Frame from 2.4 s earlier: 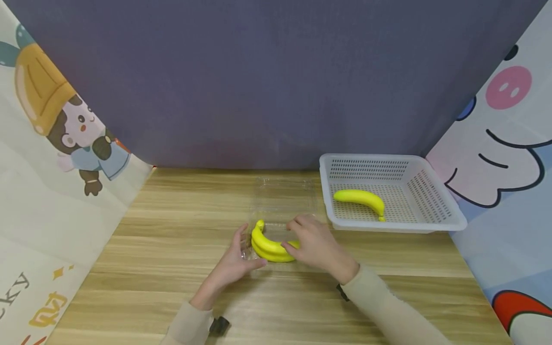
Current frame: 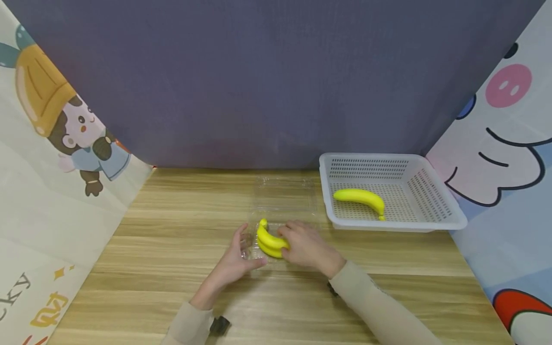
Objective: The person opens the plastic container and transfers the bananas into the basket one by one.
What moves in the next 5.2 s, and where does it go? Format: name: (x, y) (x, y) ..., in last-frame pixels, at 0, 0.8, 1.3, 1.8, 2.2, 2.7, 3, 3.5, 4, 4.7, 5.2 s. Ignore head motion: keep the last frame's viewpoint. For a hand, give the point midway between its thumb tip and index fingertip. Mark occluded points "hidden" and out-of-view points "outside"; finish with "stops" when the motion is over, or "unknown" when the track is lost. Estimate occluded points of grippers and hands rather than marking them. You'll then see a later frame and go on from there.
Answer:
pair of yellow bananas: (282, 247) (284, 245) (283, 245) (284, 243) (284, 241) (285, 239) (285, 238) (287, 236) (292, 233) (301, 223) (311, 217)
right hand: (282, 245) (278, 246) (278, 249) (278, 247) (279, 244) (282, 244) (283, 243) (286, 240) (291, 237) (300, 229) (308, 220)

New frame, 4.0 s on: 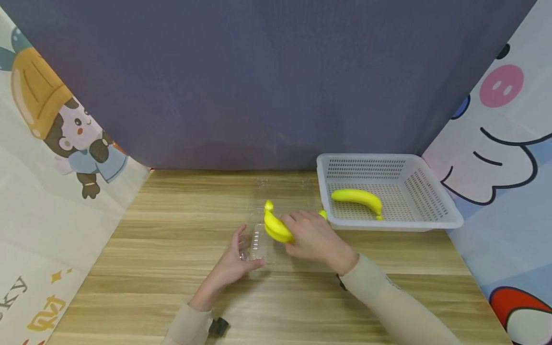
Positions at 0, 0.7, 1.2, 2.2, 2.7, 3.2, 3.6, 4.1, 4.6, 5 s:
pair of yellow bananas: (291, 233) (300, 223) (309, 217) (327, 207) (335, 204) (344, 202) (349, 202) stops
right hand: (289, 237) (299, 229) (306, 220) (323, 209) (332, 207) (340, 202) (344, 201) (347, 200) stops

